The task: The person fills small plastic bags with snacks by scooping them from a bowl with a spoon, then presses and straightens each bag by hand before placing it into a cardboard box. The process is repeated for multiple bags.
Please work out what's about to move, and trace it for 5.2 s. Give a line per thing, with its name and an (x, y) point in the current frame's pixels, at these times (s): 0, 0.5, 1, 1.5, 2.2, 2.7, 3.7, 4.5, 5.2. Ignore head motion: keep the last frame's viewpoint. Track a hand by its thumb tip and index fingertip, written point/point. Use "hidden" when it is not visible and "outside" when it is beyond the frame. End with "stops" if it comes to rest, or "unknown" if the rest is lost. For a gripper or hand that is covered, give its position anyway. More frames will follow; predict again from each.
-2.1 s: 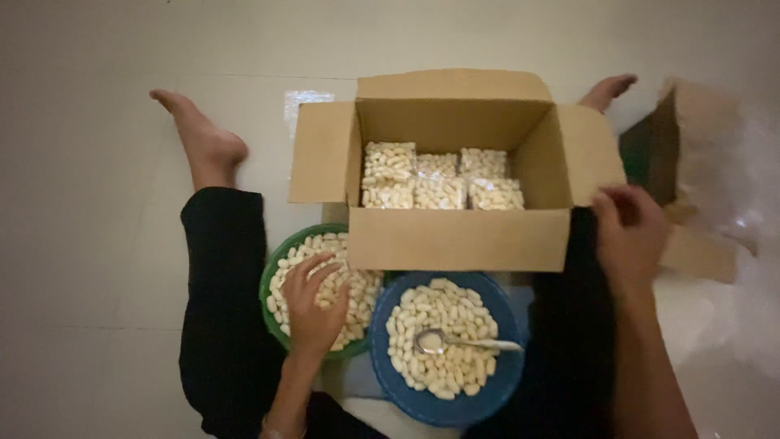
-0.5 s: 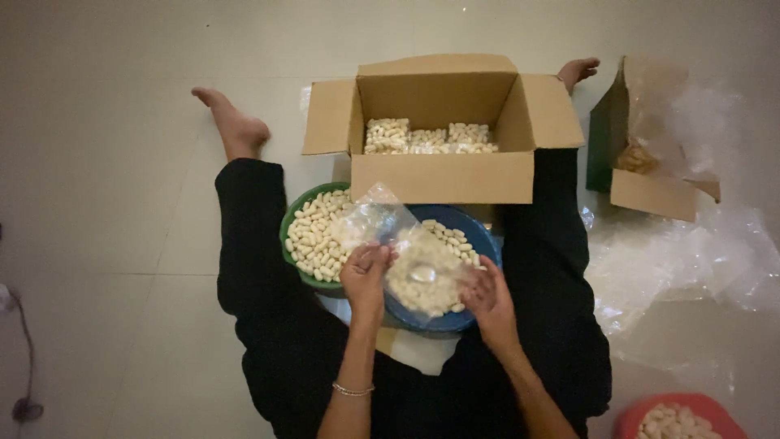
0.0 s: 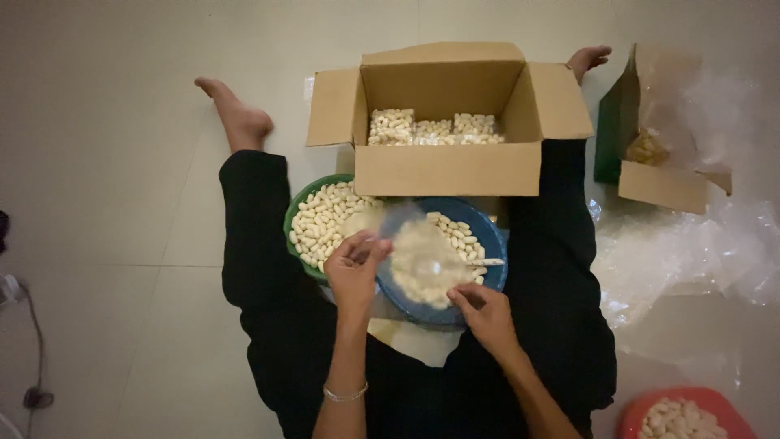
small clear plastic bag: (417, 254) (437, 261) (442, 264) (461, 254) (450, 273) (453, 281) (432, 278) (417, 297) (356, 251)
left hand: (387, 242)/(372, 232) (441, 279)/(421, 249) (432, 280)/(424, 253) (404, 272)/(403, 257) (382, 252)/(381, 243) (383, 251)/(393, 252) (461, 295)/(423, 267) (364, 258)/(352, 235) (290, 258)/(305, 249)
right hand: (445, 296)/(449, 294) (458, 279)/(457, 266) (480, 265)/(472, 262) (512, 255)/(511, 251) (510, 274)/(491, 265) (465, 292)/(438, 277) (409, 276)/(420, 232) (411, 316)/(399, 283) (472, 269)/(478, 256)

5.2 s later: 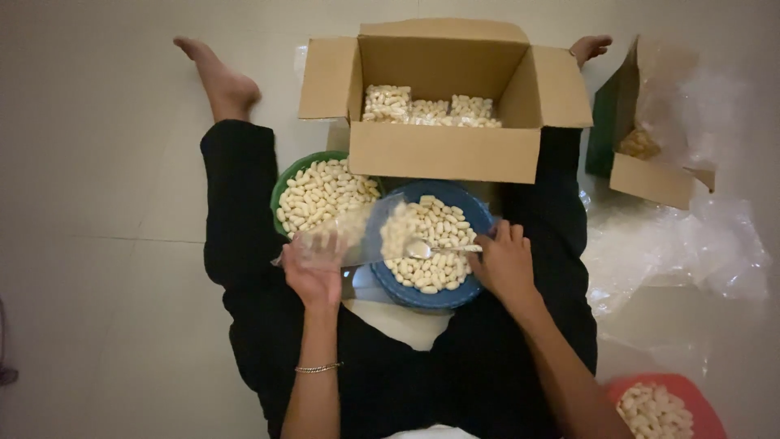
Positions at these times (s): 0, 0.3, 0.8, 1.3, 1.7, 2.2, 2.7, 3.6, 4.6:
metal spoon: (448, 249) (455, 239) (478, 253) (462, 227) (454, 240) (444, 259) (464, 234) (457, 244) (408, 211)
right hand: (470, 259)/(477, 246) (464, 243)/(465, 237) (498, 242)/(491, 245) (488, 224)/(480, 224) (478, 246)/(470, 242) (469, 253)/(460, 254) (491, 239)/(484, 234) (493, 239)/(482, 244) (450, 219)/(441, 214)

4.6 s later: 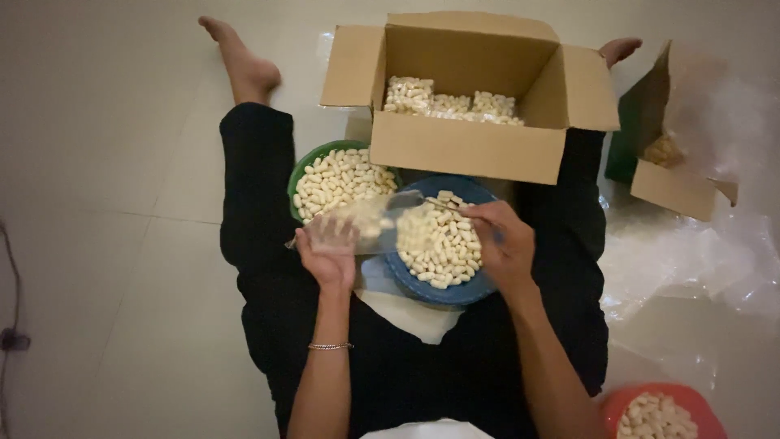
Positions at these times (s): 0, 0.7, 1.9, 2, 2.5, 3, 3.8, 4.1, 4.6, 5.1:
small clear plastic bag: (363, 226) (362, 215) (371, 217) (370, 217) (373, 219) (399, 219) (364, 212) stops
metal spoon: (441, 204) (472, 242) (473, 252) (474, 251) (515, 228) (438, 203) (454, 252) (489, 222) (474, 239) (471, 240)
left hand: (293, 227)/(317, 216) (298, 229)/(323, 212) (297, 230)/(319, 209) (296, 228)/(317, 209) (301, 228)/(323, 211) (321, 225)/(344, 211) (301, 230)/(337, 211) (298, 236)/(325, 215) stops
right hand: (473, 215)/(464, 210) (497, 243)/(490, 245) (501, 245)/(492, 246) (504, 244)/(495, 244) (554, 220)/(545, 219) (469, 192)/(466, 197) (475, 250)/(471, 248) (511, 239)/(507, 236) (496, 239)/(491, 240) (498, 241)/(491, 242)

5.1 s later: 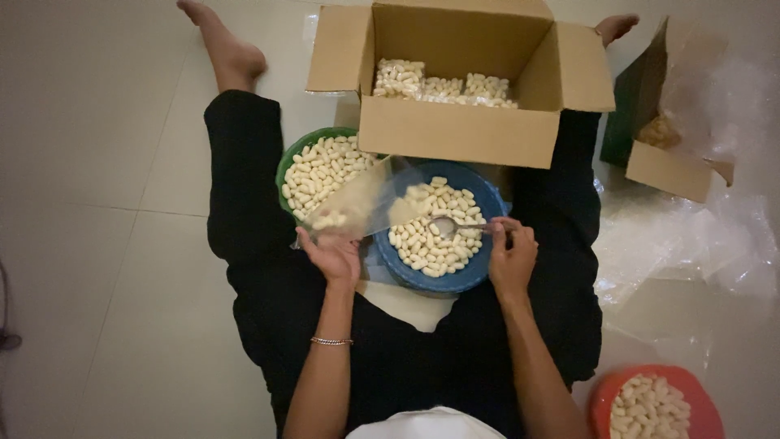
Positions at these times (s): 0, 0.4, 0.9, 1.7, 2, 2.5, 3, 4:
small clear plastic bag: (361, 201) (365, 202) (369, 205) (388, 213) (379, 203) (372, 204) stops
metal spoon: (470, 227) (469, 234) (491, 231) (408, 207) (486, 190) (461, 214) (452, 229) (461, 222)
left hand: (291, 224)/(317, 201) (295, 226)/(317, 204) (297, 221)/(315, 201) (316, 229)/(338, 207) (312, 225)/(352, 200) (296, 225)/(315, 203) stops
right hand: (498, 226)/(491, 228) (502, 225)/(493, 233) (531, 223)/(520, 224) (433, 204)/(426, 203) (521, 204)/(518, 200) (489, 223)/(485, 220) (477, 224)/(476, 229) (485, 223)/(479, 223)

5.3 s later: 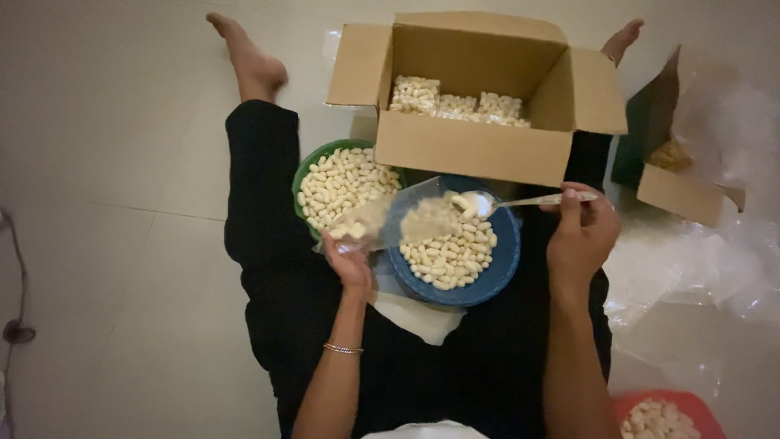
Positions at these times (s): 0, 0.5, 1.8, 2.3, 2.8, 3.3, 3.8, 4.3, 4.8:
metal spoon: (526, 201) (403, 218) (487, 219) (475, 234) (465, 242) (468, 248) (531, 226) (463, 213) (412, 217)
right hand: (570, 194)/(563, 187) (429, 217)/(426, 215) (512, 233)/(507, 229) (502, 233)/(496, 237) (491, 235)/(487, 244) (496, 236)/(493, 244) (570, 218)/(561, 212) (497, 202)/(492, 209) (425, 216)/(418, 220)

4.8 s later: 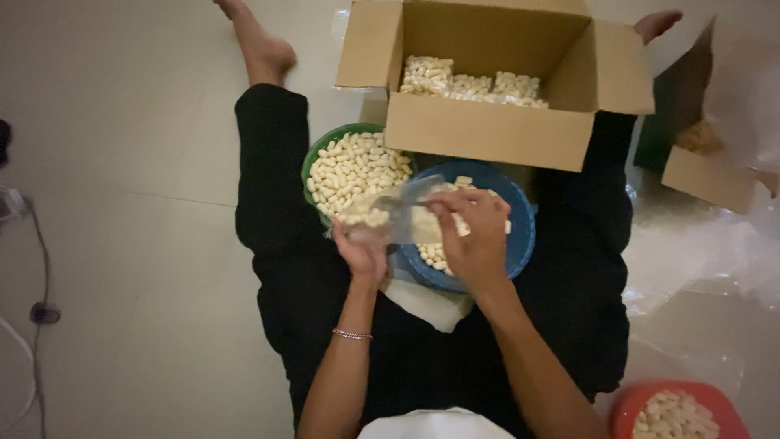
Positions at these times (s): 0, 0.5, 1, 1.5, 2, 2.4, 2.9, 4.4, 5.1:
small clear plastic bag: (396, 213) (335, 240) (378, 196) (380, 199) (395, 203) (401, 208) (398, 207) (383, 201) (387, 203)
metal spoon: (420, 204) (533, 176) (466, 219) (470, 234) (508, 226) (545, 196) (524, 196) (489, 210) (489, 212)
left hand: (324, 216)/(345, 193) (319, 227)/(367, 199) (315, 218)/(339, 203) (312, 218)/(337, 200) (316, 218)/(333, 198) (323, 219)/(338, 201) (329, 213)/(339, 205) (316, 216)/(334, 197) (316, 212)/(340, 193)
right hand: (434, 203)/(427, 207) (588, 203)/(588, 188) (493, 224)/(487, 218) (497, 225)/(489, 225) (546, 210)/(537, 210) (593, 186)/(585, 181) (573, 180)/(565, 176) (517, 220)/(513, 213) (513, 222)/(508, 217)

